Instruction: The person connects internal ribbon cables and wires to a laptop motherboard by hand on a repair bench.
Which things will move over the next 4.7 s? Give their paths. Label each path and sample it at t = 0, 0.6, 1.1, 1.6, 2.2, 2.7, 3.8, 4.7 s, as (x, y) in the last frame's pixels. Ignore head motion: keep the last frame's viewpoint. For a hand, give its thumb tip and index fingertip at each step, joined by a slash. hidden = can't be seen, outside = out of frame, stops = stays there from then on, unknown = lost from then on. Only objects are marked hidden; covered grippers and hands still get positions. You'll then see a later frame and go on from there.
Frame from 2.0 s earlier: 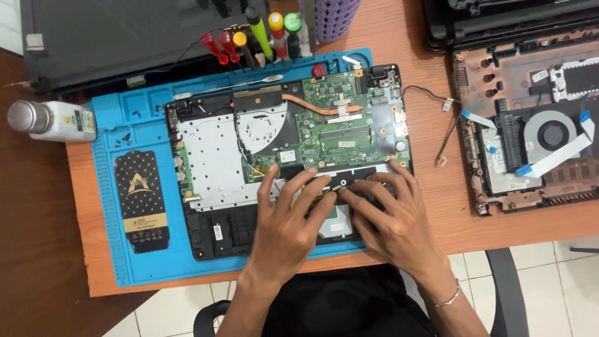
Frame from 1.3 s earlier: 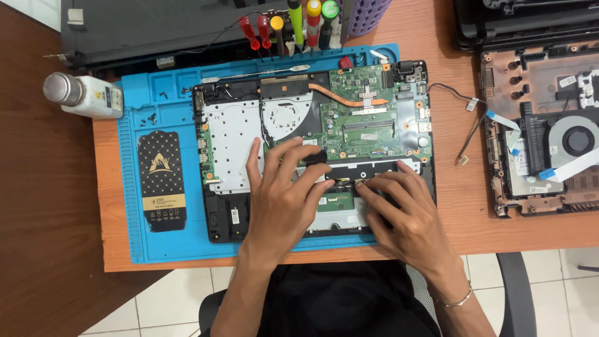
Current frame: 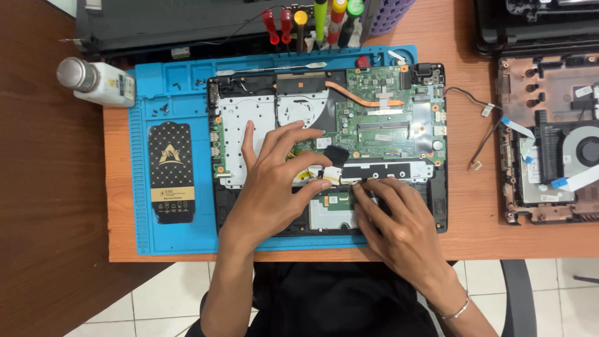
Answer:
left hand: (332, 188)/(328, 172) (312, 174)/(300, 175) (302, 173)/(299, 173) (302, 174)/(299, 174) (311, 205)/(315, 192) (307, 188)/(297, 173) (309, 180)/(302, 165) (300, 179)/(300, 167)
right hand: (360, 211)/(358, 185) (358, 214)/(353, 189) (363, 214)/(359, 196) (340, 220)/(329, 193) (341, 224)/(334, 198) (335, 216)/(329, 198) (322, 188)/(310, 165) (324, 191)/(309, 166)

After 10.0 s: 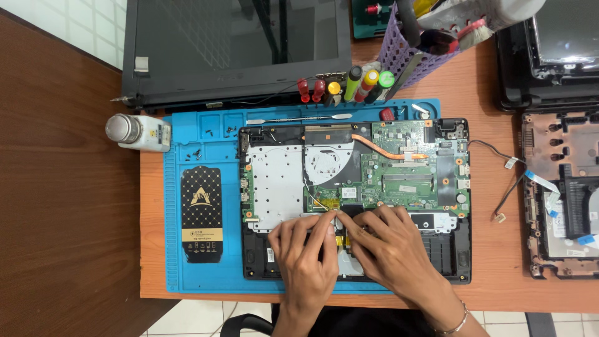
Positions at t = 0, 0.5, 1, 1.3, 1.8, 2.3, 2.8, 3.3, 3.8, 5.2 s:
left hand: (330, 228)/(332, 212) (329, 227)/(332, 213) (328, 228)/(331, 213) (327, 229)/(330, 214) (329, 235)/(333, 220) (331, 239)/(333, 222) (330, 242)/(333, 225) (331, 237)/(333, 215) (333, 238)/(336, 212) (313, 211)/(314, 198)
right hand: (353, 243)/(340, 210) (352, 242)/(338, 212) (353, 242)/(338, 211) (353, 242)/(339, 211) (353, 245)/(337, 216) (355, 237)/(344, 219) (355, 236)/(345, 219) (354, 236)/(343, 214) (355, 234)/(346, 213) (358, 226)/(357, 196)

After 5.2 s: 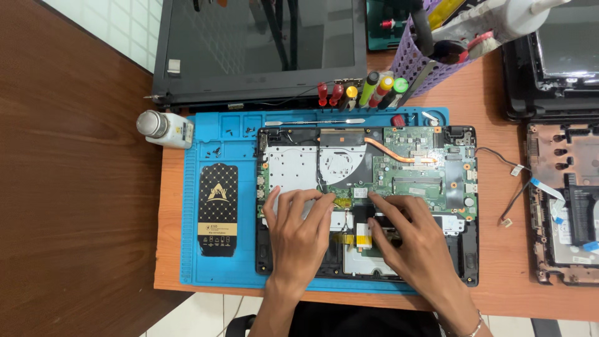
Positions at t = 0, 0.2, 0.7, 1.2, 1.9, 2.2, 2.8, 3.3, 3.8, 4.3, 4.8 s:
left hand: (330, 208)/(332, 195) (333, 206)/(334, 196) (337, 197)/(344, 188) (328, 196)/(346, 188) (336, 196)/(352, 188) (340, 201)/(350, 188) (346, 205)/(345, 202) (348, 202)/(354, 192) (355, 187)/(348, 185) (358, 187)/(352, 183) (311, 183)/(321, 181)
right hand: (373, 224)/(373, 194) (371, 224)/(370, 193) (371, 210)/(370, 189) (372, 209)/(372, 189) (372, 209)/(371, 190) (373, 209)/(372, 189) (373, 211)/(370, 190) stops

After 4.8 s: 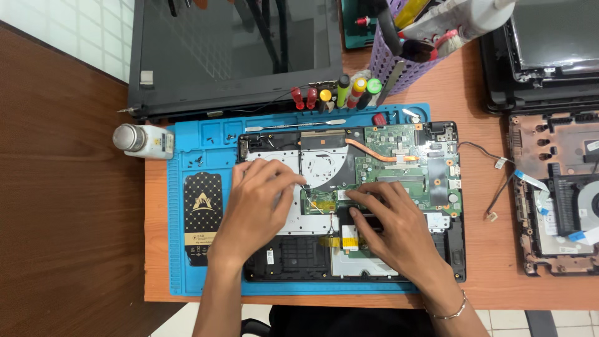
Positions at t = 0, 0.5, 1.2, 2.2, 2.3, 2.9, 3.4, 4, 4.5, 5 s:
left hand: (291, 187)/(301, 184) (281, 196)/(294, 190) (311, 215)/(309, 199) (315, 209)/(315, 208) (317, 210)/(318, 207) (317, 201)/(327, 194) (322, 197)/(322, 194) (326, 200)/(330, 192) (310, 203)/(320, 192) (296, 188)/(302, 181)
right hand: (354, 214)/(349, 194) (352, 215)/(345, 192) (352, 215)/(345, 193) (353, 216)/(348, 191) (354, 215)/(347, 191) (353, 215)/(348, 190) (354, 215)/(348, 189) (354, 216)/(349, 191) (349, 219)/(341, 197) (349, 222)/(340, 204)

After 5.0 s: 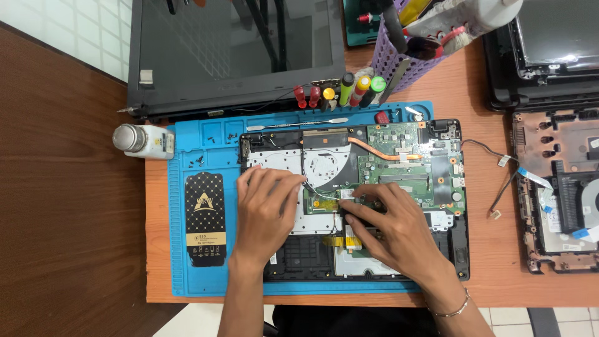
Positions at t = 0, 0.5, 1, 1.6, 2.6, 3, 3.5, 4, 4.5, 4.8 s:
left hand: (297, 187)/(303, 180) (331, 199)/(329, 192) (328, 189)/(326, 188) (324, 204)/(324, 197) (313, 197)/(330, 189) (313, 196)/(332, 189) (315, 197)/(333, 189) (324, 199)/(334, 189) (329, 204)/(337, 191) (325, 199)/(335, 190)

